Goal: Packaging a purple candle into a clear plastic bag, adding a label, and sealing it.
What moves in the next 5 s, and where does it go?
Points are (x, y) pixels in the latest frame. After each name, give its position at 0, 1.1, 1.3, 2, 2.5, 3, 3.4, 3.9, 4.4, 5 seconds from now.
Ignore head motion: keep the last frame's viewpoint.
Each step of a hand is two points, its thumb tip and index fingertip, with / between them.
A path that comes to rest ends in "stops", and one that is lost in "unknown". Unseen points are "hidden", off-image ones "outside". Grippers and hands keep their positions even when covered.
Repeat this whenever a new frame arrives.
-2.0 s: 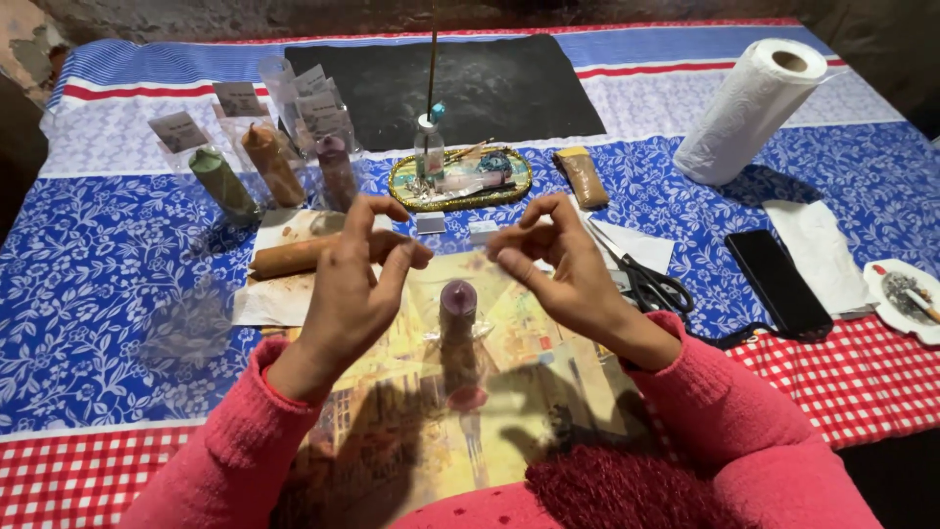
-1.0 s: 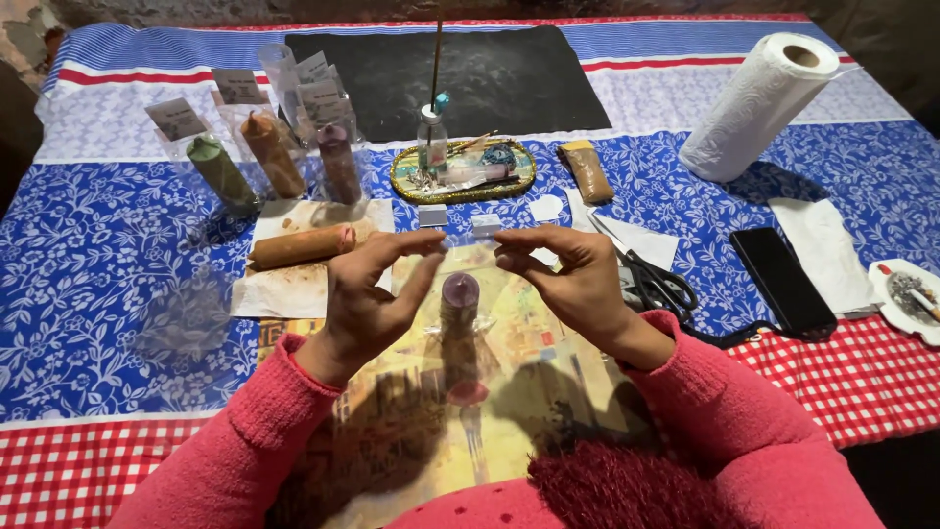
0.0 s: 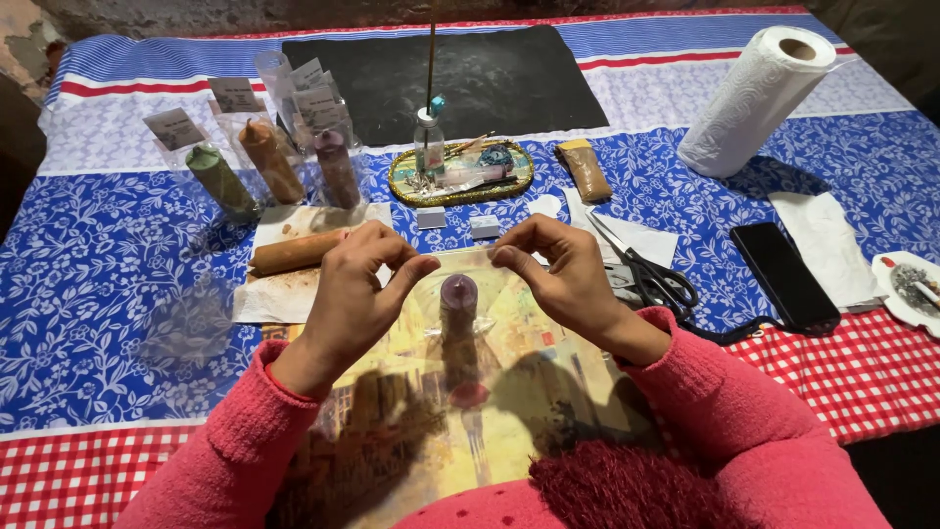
left hand: (435, 264)/(419, 265) (420, 258)/(431, 251) (418, 250)/(429, 242) (454, 276)/(450, 269) (459, 272)/(455, 269) (460, 273)/(458, 269) (461, 275)/(459, 270) (448, 283)/(450, 277) (438, 284)/(445, 275) (449, 270)/(443, 264)
right hand: (498, 256)/(499, 252) (491, 270)/(482, 246) (491, 265)/(486, 248) (485, 269)/(480, 255) (496, 267)/(487, 260) (480, 286)/(488, 270) (479, 278)/(481, 262) (478, 279)/(469, 259) (484, 283)/(460, 282) (491, 278)/(459, 281)

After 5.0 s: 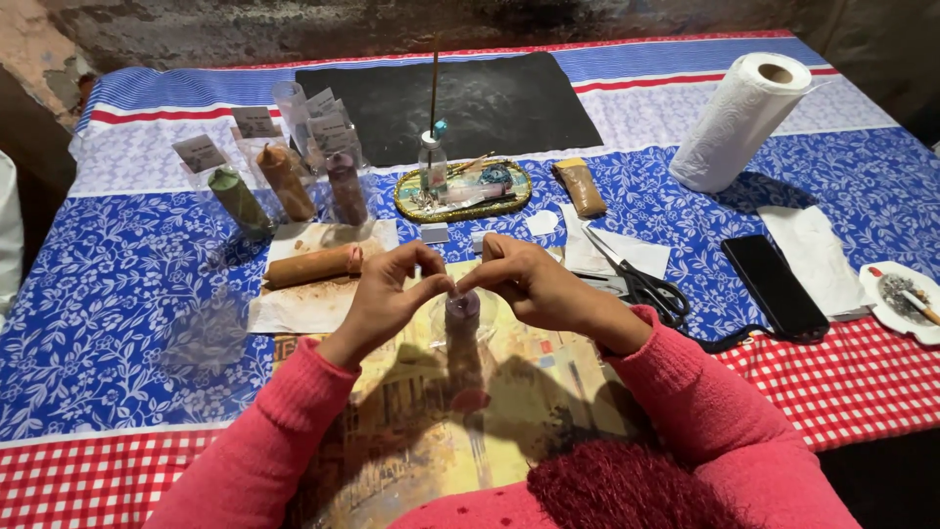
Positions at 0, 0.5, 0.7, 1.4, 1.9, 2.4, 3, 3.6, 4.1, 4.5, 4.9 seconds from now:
left hand: (450, 283)/(444, 278) (459, 296)/(456, 281) (455, 289)/(457, 280) (449, 293)/(448, 279) (460, 295)/(457, 281) (469, 290)/(468, 279) (467, 286)/(467, 280) (470, 290)/(468, 286) (470, 291)/(468, 286) (469, 293)/(468, 288) (474, 305)/(475, 296)
right hand: (490, 291)/(459, 293) (480, 292)/(455, 289) (474, 289)/(467, 271) (475, 295)/(472, 285) (474, 298)/(480, 282) (479, 295)/(485, 273) (474, 297)/(498, 278) (495, 238)/(498, 230) (498, 228)/(492, 218) (505, 239)/(504, 236) (504, 234)/(504, 224)

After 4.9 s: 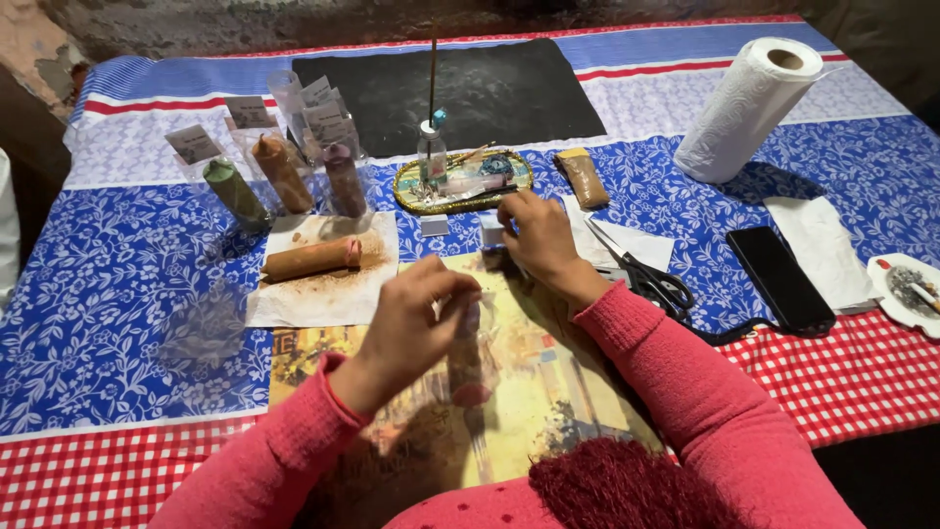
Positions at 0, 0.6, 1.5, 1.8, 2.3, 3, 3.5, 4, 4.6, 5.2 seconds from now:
purple candle in clear plastic bag: (466, 329) (471, 361) (456, 316) stops
folded printed label card: (433, 225) (431, 225) (455, 270) (451, 268) (458, 265) (451, 273) (451, 273) (450, 269) (459, 268) (462, 269)
left hand: (475, 300)/(475, 290) (473, 330)/(480, 307) (449, 285)/(455, 271) (452, 283)/(452, 270) (448, 293)/(446, 266) (444, 289)/(434, 266) (452, 300)/(447, 275) (450, 289)/(451, 278) (447, 280)/(450, 274) (451, 280)/(454, 273)
right hand: (505, 226)/(505, 215) (444, 224)/(447, 217) (483, 270)/(485, 261) (482, 278)/(475, 263) (485, 275)/(480, 265) (473, 283)/(468, 269) (468, 285)/(462, 269) (465, 282)/(461, 269) (628, 310)/(640, 280) (624, 323)/(634, 277)

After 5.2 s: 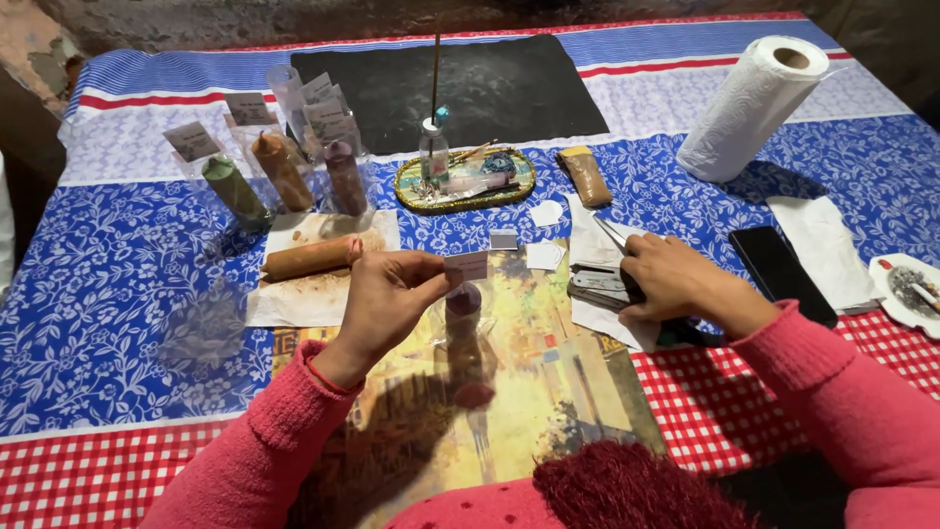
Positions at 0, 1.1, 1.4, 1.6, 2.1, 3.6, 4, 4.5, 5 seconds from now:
gray metal stapler: (613, 287) (531, 211) (502, 246) (497, 260) (495, 264) (513, 248) (511, 243) (477, 266) (469, 271)
right hand: (625, 319)/(635, 274) (586, 188)/(569, 161) (520, 218)/(513, 179) (514, 232)/(518, 206) (506, 234)/(522, 220) (517, 212)/(521, 183) (525, 205)/(515, 176) (487, 230)/(497, 209) (477, 235)/(515, 229)

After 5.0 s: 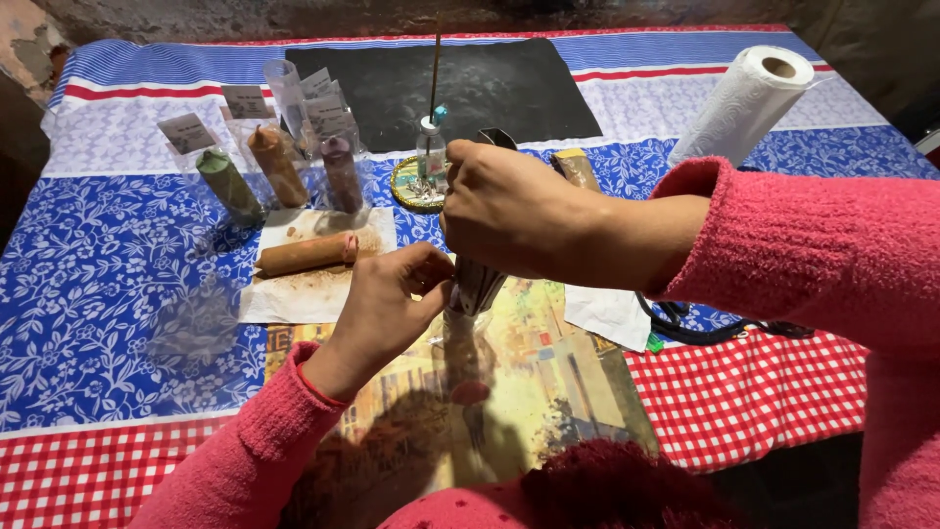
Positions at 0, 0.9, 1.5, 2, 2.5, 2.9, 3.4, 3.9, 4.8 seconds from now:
purple candle in clear plastic bag: (461, 323) (461, 322) (464, 321) (460, 316) (456, 293) (461, 300) (453, 302) (456, 306) (453, 299)
folded printed label card: hidden hidden (471, 271) (468, 263) (441, 220) (450, 230) (440, 245) stops
gray metal stapler: (479, 267) (489, 261) (601, 302) stops
white square sticker with round print: (542, 258) (542, 258) (542, 258) (542, 258) (542, 258) (542, 258) (542, 258) (534, 258) (469, 305)
left hand: (450, 281)/(450, 272) (451, 283)/(449, 276) (479, 332)/(453, 269) (469, 333)/(465, 290) (465, 289)/(464, 290) (473, 296)/(464, 303) (456, 320)/(428, 311) (465, 316)/(443, 295) (471, 310)/(466, 298)
right hand: (481, 233)/(519, 228) (496, 217)/(512, 193) (598, 326)/(629, 298) (556, 323)/(594, 271) (485, 332)/(496, 306) (489, 350)/(493, 324) (486, 350)/(490, 330) (533, 259)/(542, 237) (552, 222)/(550, 211)

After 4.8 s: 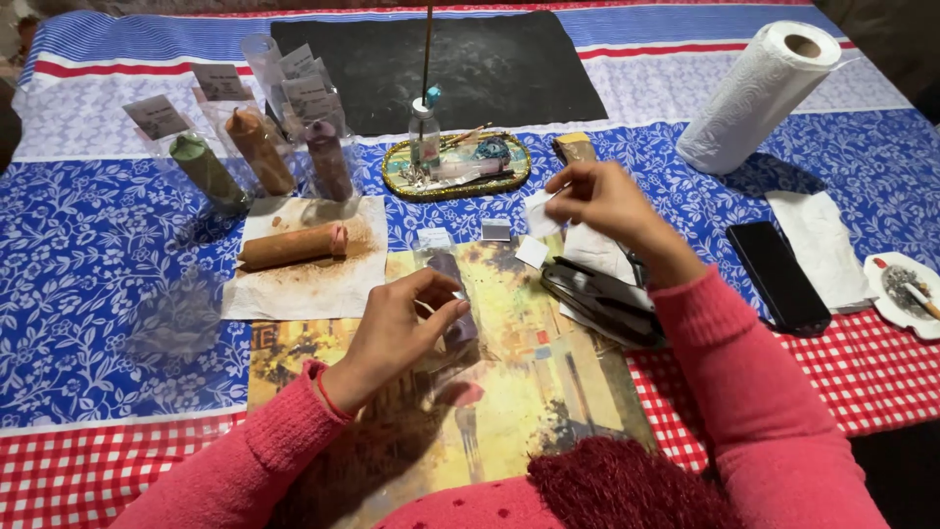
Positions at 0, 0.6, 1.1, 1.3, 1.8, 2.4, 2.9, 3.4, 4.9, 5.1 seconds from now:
white square sticker with round print: (460, 303) (453, 316) (454, 319) (455, 320) (454, 321) (455, 320) (455, 321) (453, 311) (450, 336) (450, 338)
small white paper square: (532, 251) (522, 246) (523, 251) (526, 248) (527, 248) (504, 200) stops
left hand: (464, 305)/(458, 292) (447, 299)/(455, 285) (451, 300)/(457, 287) (451, 300)/(457, 289) (450, 299)/(457, 288) (452, 300)/(457, 289) (451, 300)/(457, 288) (443, 294)/(449, 280) (456, 315)/(463, 311) (456, 317)/(463, 313)
right hand: (549, 211)/(547, 199) (514, 263)/(517, 234) (529, 256)/(534, 238) (527, 255)/(534, 234) (527, 263)/(528, 230) (526, 212)/(518, 206) (498, 227)/(505, 222) (477, 285)/(461, 267) (477, 311)/(467, 302) (477, 313)/(468, 303)

